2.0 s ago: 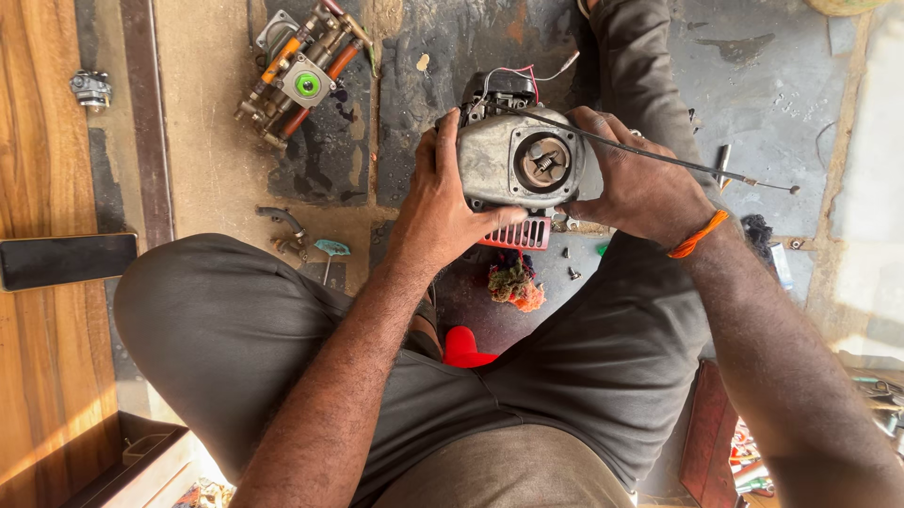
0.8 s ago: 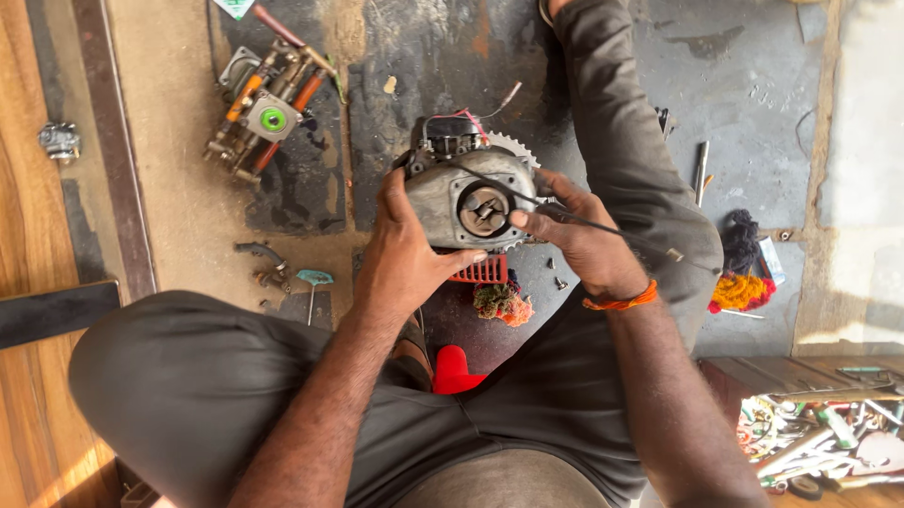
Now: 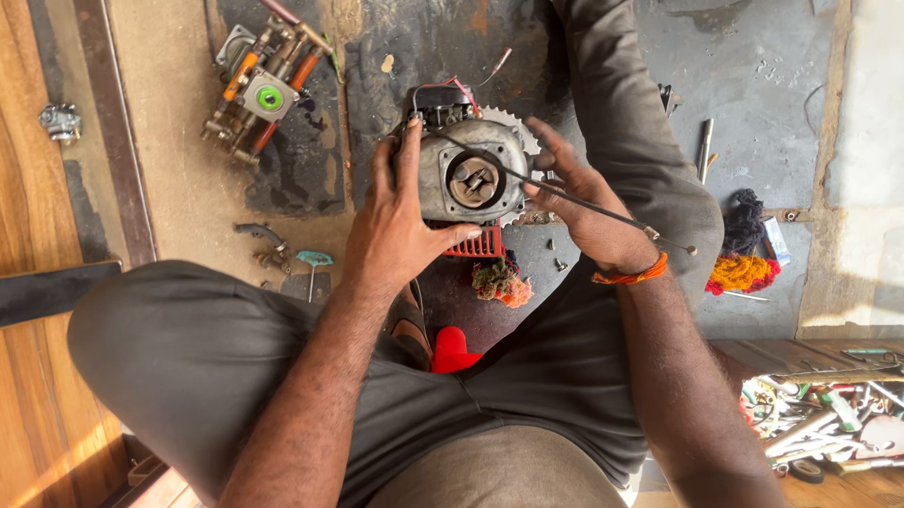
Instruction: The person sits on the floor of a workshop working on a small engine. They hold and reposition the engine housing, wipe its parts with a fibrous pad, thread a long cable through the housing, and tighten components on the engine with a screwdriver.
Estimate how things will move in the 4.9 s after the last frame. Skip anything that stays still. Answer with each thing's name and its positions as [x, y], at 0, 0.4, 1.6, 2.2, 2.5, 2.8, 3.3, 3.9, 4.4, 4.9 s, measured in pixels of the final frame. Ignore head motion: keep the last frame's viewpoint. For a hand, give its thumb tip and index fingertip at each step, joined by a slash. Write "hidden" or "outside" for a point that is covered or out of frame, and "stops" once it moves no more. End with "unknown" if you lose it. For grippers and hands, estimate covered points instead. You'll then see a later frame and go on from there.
small engine with red grille and cable: [465, 172] [463, 169] [465, 168] [465, 169] [466, 170] [463, 169] [479, 176] [519, 168] [541, 204] [485, 178]
left hand: [481, 238]/[408, 119] [501, 235]/[430, 112] [480, 228]/[476, 118] [485, 237]/[485, 119] [474, 194]/[445, 120] [416, 173]/[411, 169] [467, 199]/[414, 140] [512, 253]/[418, 116] [519, 296]/[452, 172] [480, 229]/[398, 135]
right hand: [527, 193]/[533, 123] [508, 226]/[527, 124] [506, 227]/[522, 115] [526, 162]/[514, 144] [495, 171]/[508, 140] [504, 170]/[510, 141] [550, 200]/[540, 154] [574, 225]/[572, 177] [576, 206]/[573, 159] [557, 233]/[546, 180]

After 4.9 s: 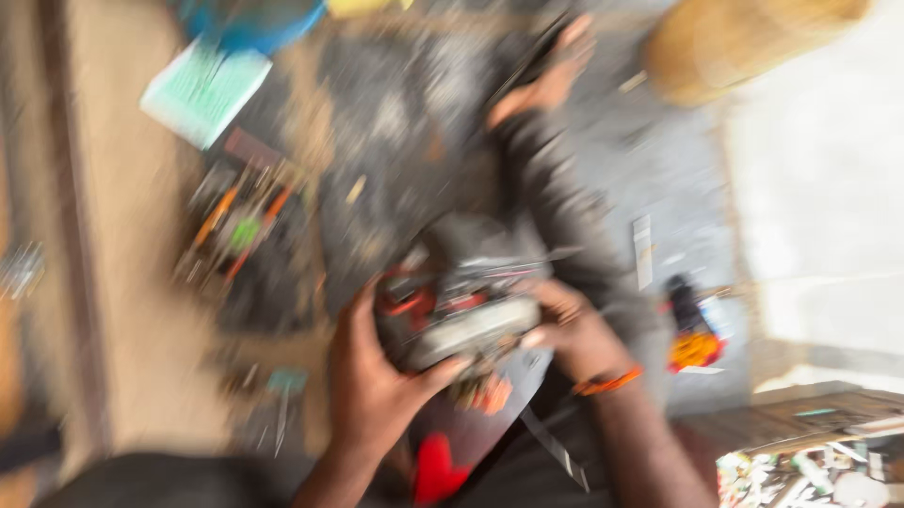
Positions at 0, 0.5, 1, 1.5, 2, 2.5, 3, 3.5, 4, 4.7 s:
small engine with red grille and cable: [459, 303] [436, 289] [440, 286] [438, 285] [439, 285] [444, 286] [443, 287] [440, 282] [443, 285] [435, 286]
left hand: [462, 359]/[379, 279] [404, 281]/[372, 271] [412, 276]/[391, 268] [412, 270]/[387, 267] [412, 272]/[375, 271] [418, 275]/[374, 270] [420, 278]/[398, 269] [416, 272]/[377, 269] [419, 273]/[385, 266] [411, 273]/[406, 263]
right hand: [529, 344]/[512, 293] [489, 275]/[473, 266] [634, 104]/[596, 120] outside outside [679, 464]/[615, 383] [531, 264]/[493, 214] [659, 490]/[634, 454] [512, 197]/[501, 107] [598, 298]/[600, 274]

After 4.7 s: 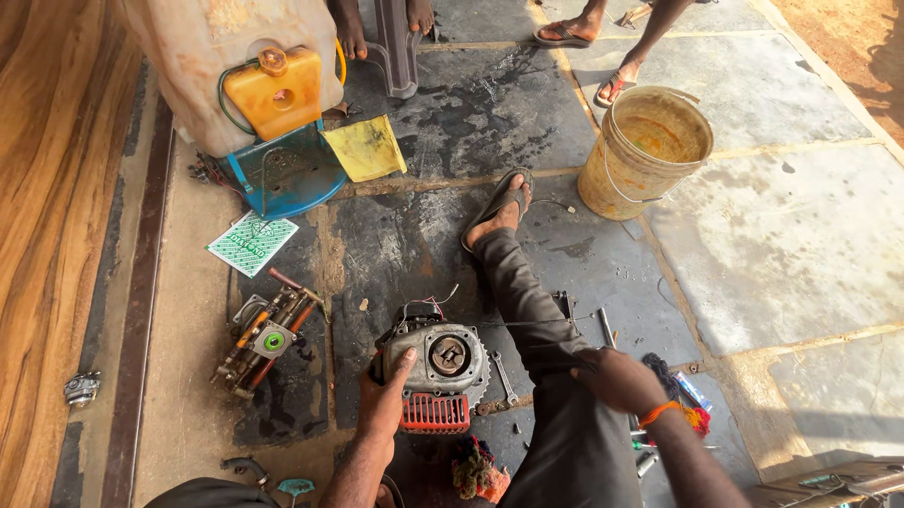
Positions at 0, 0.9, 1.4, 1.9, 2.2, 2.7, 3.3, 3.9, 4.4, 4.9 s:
small engine with red grille and cable: [431, 367] [440, 365] [446, 364] [455, 357] [451, 353] [438, 356] [437, 363] [462, 298] [433, 337] [432, 365]
left hand: [410, 353]/[406, 352] [417, 354]/[382, 362] [421, 356]/[398, 362] [439, 345]/[399, 354] [449, 353]/[404, 361] [453, 345]/[404, 361] [82, 437]/[70, 403] outside outside [253, 389]/[253, 375]
right hand: [570, 368]/[572, 351] [587, 380]/[607, 355] [519, 366]/[529, 345] [471, 388]/[485, 374] [459, 402]/[465, 384] [445, 378]/[448, 322] [454, 378]/[465, 323] [526, 343]/[544, 347] [472, 363]/[475, 317] [472, 349]/[462, 322]

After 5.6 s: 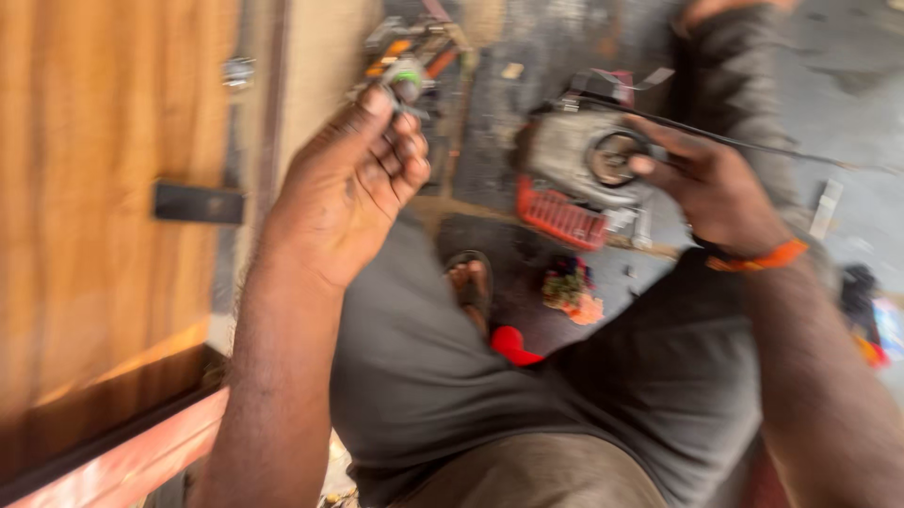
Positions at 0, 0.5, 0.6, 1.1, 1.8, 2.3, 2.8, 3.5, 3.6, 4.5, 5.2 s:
small engine with red grille and cable: [586, 162] [632, 136] [624, 144] [573, 167] [569, 157] stops
curved metal mounting bracket: hidden hidden hidden hidden [788, 160] [788, 160] [817, 162] [873, 300] [826, 284] [603, 123] [623, 190]
green, red and peach fibrous wiping pad: [571, 291] [571, 291] [571, 291] [571, 291] [571, 291] [571, 291] [571, 291] hidden hidden [554, 323] [659, 210]
handful of small dark bolts: [401, 110] [311, 252] [314, 251] hidden hidden [553, 64] hidden hidden hidden hidden hidden
left hand: [365, 109]/[382, 116] [310, 237]/[317, 235] [307, 235]/[316, 239] outside/[357, 47] [493, 51]/[472, 94] [529, 52]/[518, 84] [537, 34]/[525, 57] [818, 220]/[804, 257] [792, 192]/[780, 237] [600, 14]/[665, 34] [656, 90]/[692, 84]
right hand: [639, 170]/[632, 127] [670, 152]/[679, 113] [677, 163]/[678, 124] [639, 167]/[644, 127] [819, 248]/[834, 219] [781, 229]/[787, 236] [781, 181]/[775, 192] [796, 344]/[805, 334] [826, 346]/[847, 330] [551, 323]/[545, 300] [649, 248]/[654, 194]

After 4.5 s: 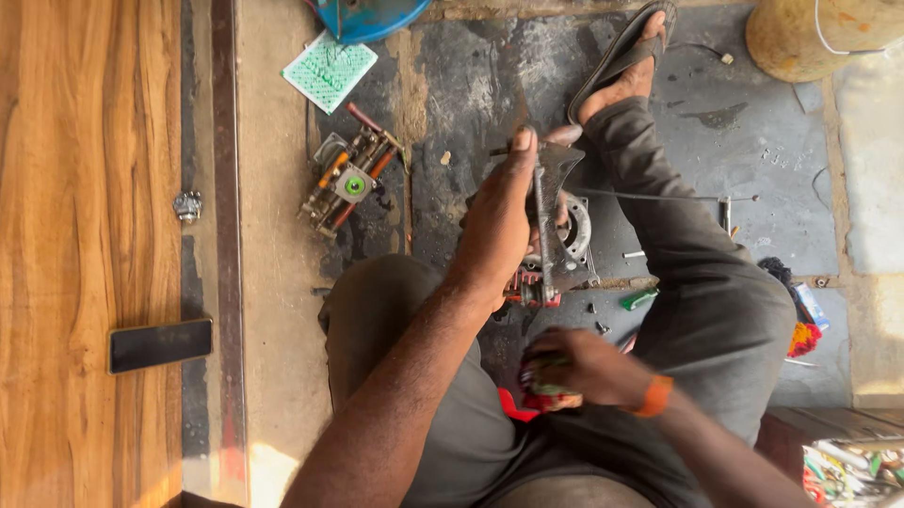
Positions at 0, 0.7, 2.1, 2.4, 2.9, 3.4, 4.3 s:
curved metal mounting bracket: [547, 219] [575, 262] [580, 240] [566, 253] [578, 255] [554, 259] [541, 265]
green, red and peach fibrous wiping pad: [544, 378] [607, 268] [623, 285] [572, 329] [619, 228] [583, 298] [583, 316]
left hand: [520, 134]/[569, 132] [575, 175]/[599, 161] [571, 155]/[610, 133] [575, 168]/[624, 170] [592, 176]/[639, 182] [578, 166]/[625, 176] [558, 157]/[607, 156]
right hand: [541, 378]/[528, 357] [607, 298]/[598, 254] [620, 289]/[634, 252] [568, 325]/[570, 289] [612, 234]/[623, 203] [588, 292]/[587, 260] [589, 348]/[566, 304]

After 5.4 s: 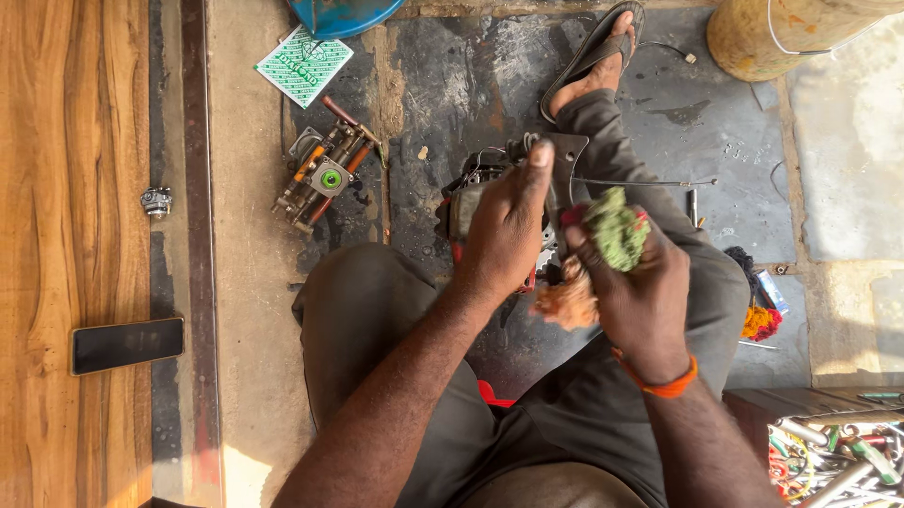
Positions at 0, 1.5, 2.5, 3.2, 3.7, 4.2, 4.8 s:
curved metal mounting bracket: [557, 190] [512, 171] [498, 202] [524, 268] [539, 307] [543, 261] [567, 266]
green, red and peach fibrous wiping pad: [596, 254] [532, 249] [592, 327] [592, 212] [616, 226] [792, 181] [625, 159]
left hand: [543, 159]/[544, 189] [507, 163]/[531, 187] [483, 148]/[515, 177] [596, 206]/[594, 229] [599, 234]/[576, 228] [553, 178]/[600, 210] [542, 183]/[593, 193]
right hand: [568, 238]/[576, 223] [505, 296]/[537, 241] [548, 351]/[536, 317] [582, 226]/[585, 198] [640, 232]/[627, 195] [792, 156]/[792, 132] [606, 164]/[622, 147]

